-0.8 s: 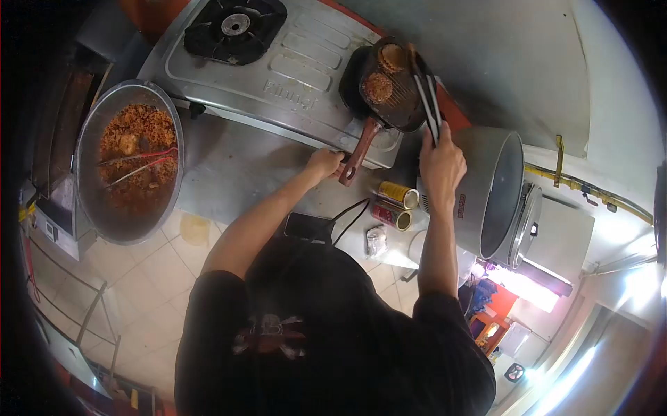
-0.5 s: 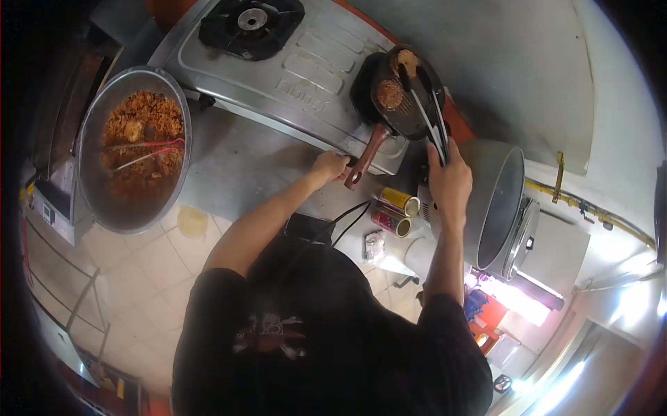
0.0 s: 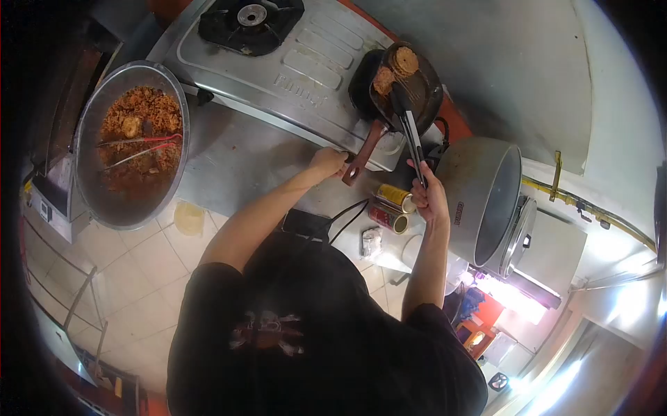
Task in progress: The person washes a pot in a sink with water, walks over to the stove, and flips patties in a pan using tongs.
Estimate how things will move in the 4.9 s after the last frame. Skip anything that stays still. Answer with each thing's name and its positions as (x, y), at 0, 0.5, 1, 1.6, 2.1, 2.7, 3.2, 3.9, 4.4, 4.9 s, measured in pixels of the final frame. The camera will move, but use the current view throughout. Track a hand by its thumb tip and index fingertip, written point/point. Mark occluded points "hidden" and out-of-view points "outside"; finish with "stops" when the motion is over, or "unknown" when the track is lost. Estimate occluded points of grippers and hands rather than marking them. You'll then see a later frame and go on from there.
metal tongs with black tips: (411, 133) (423, 143) (413, 131) (440, 114) (440, 109) (424, 137) (418, 105) (424, 104) (429, 105) (430, 108)
browned round patty: (384, 81) (385, 90) (389, 75) (412, 62) (413, 60) stops
left hand: (347, 153)/(344, 168) (347, 153)/(345, 167) (346, 156)/(344, 167) (347, 155)/(345, 168) (353, 161)/(343, 165) (345, 168)/(340, 165) (342, 168)/(339, 165) (371, 149)/(361, 156) (369, 154)/(358, 161) (368, 155)/(359, 160)
right hand: (424, 165)/(409, 164) (439, 181)/(451, 161) (422, 167)/(435, 154) (443, 153)/(453, 151) (442, 147)/(457, 142) (442, 159)/(417, 163) (429, 132)/(410, 136) (438, 131)/(421, 133) (445, 135)/(432, 142) (444, 131)/(429, 138)

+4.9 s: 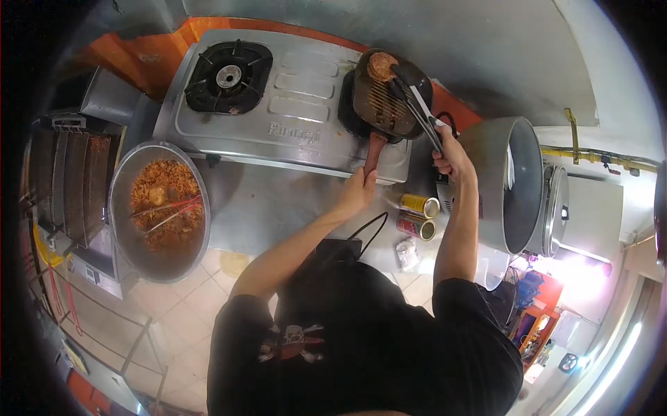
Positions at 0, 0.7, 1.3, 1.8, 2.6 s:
metal tongs with black tips: (419, 109) (410, 112) (402, 113) (410, 114) (415, 146)
browned round patty: (382, 66) (377, 68) (380, 72) (404, 70) (387, 98)
browned round patty: (377, 71) (368, 74) (370, 76) (396, 75) hidden
left hand: (375, 174)/(368, 179) (376, 175)/(370, 184) (373, 176)/(369, 183) (372, 174)/(369, 185) (255, 296)/(260, 293)
right hand: (439, 128)/(428, 139) (425, 141)/(434, 132) (413, 145)/(428, 130) (420, 148)/(421, 149) (418, 180)/(415, 173)

